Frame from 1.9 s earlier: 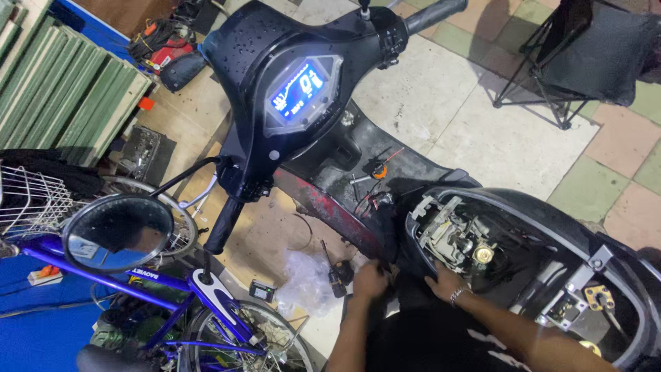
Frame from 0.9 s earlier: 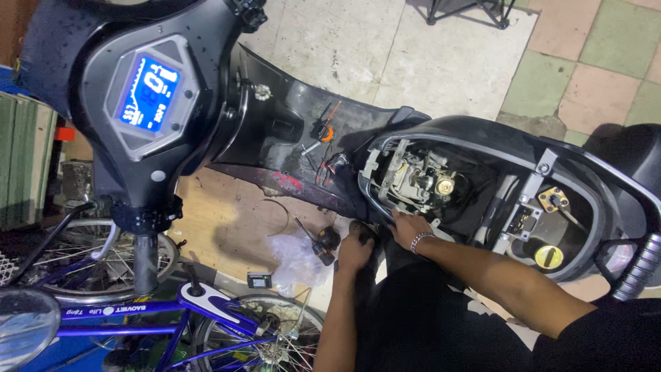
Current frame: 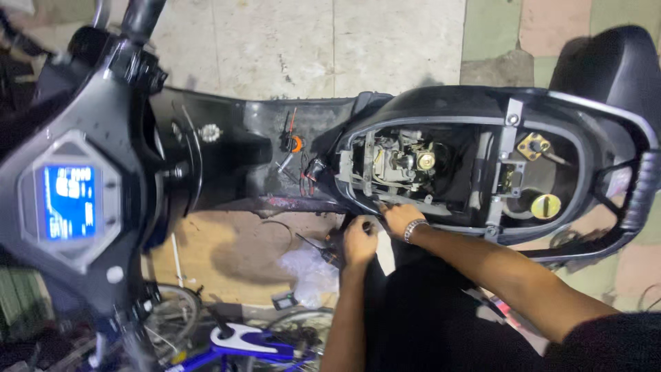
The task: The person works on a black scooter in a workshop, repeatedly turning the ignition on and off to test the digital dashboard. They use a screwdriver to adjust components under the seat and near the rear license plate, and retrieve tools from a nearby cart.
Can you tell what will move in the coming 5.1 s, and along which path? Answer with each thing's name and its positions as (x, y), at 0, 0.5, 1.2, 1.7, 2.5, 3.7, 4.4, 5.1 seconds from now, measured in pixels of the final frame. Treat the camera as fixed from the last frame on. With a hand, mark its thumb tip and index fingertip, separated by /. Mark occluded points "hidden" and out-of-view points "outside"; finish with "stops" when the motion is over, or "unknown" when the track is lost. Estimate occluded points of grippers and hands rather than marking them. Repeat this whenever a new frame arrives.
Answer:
left hand: (376, 225)/(370, 218) (400, 168)/(390, 156) (390, 148)/(385, 147) (392, 141)/(387, 138) (394, 137)/(389, 132) (382, 176)/(379, 174) (379, 173)/(376, 170) (379, 172)/(376, 169)
right hand: (389, 221)/(384, 204) (391, 221)/(391, 212) (386, 238)/(385, 226) (384, 232)/(386, 219) (384, 237)/(383, 226) (382, 222)/(389, 208) stops

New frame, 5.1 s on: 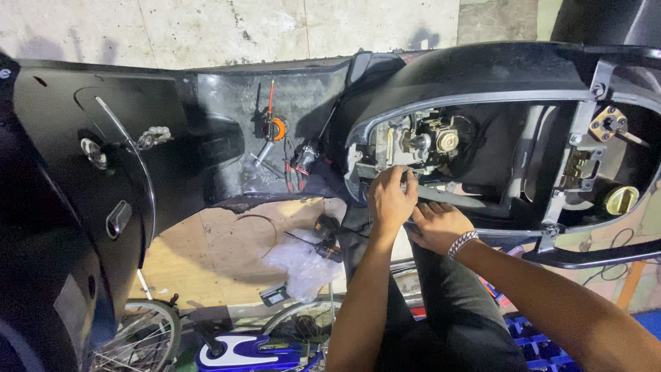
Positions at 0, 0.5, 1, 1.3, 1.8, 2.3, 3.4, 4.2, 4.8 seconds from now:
orange and black oil can with red spout: (274, 129) (274, 129) (274, 129) (274, 129) (274, 129) (274, 129) (355, 307) outside outside
left hand: (410, 172)/(404, 167) (411, 172)/(406, 171) (411, 172)/(406, 169) (411, 171)/(407, 169) (407, 169)/(403, 166) (292, 145)/(258, 146) (378, 301)/(348, 315) outside outside
right hand: (411, 232)/(419, 213) (410, 231)/(418, 214) (409, 230)/(420, 213) (409, 230)/(419, 213) (410, 231)/(418, 213) (408, 229)/(415, 214) (406, 235)/(405, 206) (499, 348)/(461, 355) (505, 368)/outside

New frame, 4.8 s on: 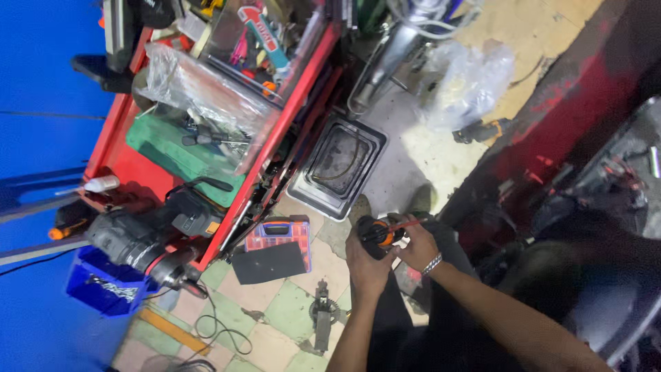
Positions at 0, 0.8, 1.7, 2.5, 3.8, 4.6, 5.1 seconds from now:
orange and black oil can with red spout: (377, 235) (339, 128) (337, 99) hidden hidden hidden hidden
left hand: (399, 250)/(363, 226) (334, 150)/(323, 129) (355, 156)/(346, 144) (443, 196)/(455, 194) outside outside unknown
right hand: (397, 246)/(395, 222) (340, 137)/(345, 121) (334, 105)/(343, 91) (488, 238)/(497, 208) outside outside outside

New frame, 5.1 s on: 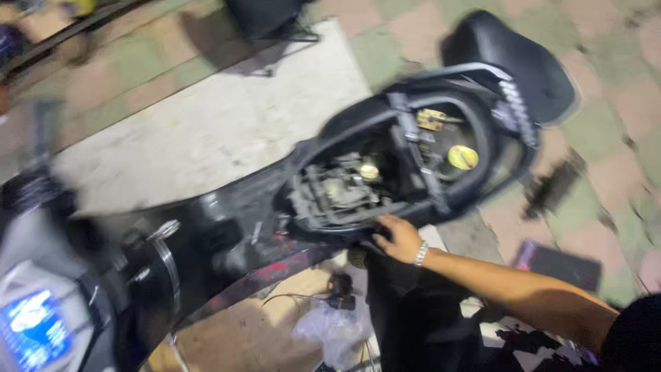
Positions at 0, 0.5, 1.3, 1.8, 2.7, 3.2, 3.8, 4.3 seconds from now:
black scooter seat: (513, 64) (513, 64) (513, 64) (496, 5) hidden hidden outside outside
black metal part with sprocket: (553, 186) (553, 186) (553, 186) (553, 186) (548, 188) (583, 223) (583, 223) hidden
small yellow screwdriver: hidden (511, 171) (511, 171) (511, 171) (528, 179) (571, 204) (571, 204) hidden
right hand: (374, 236)/(374, 218) (498, 236)/(496, 231) (548, 129)/(542, 132) (509, 71)/(510, 78) (549, 189)/(567, 198) (593, 196)/(589, 199) (553, 205)/(543, 199) (462, 189)/(456, 199)

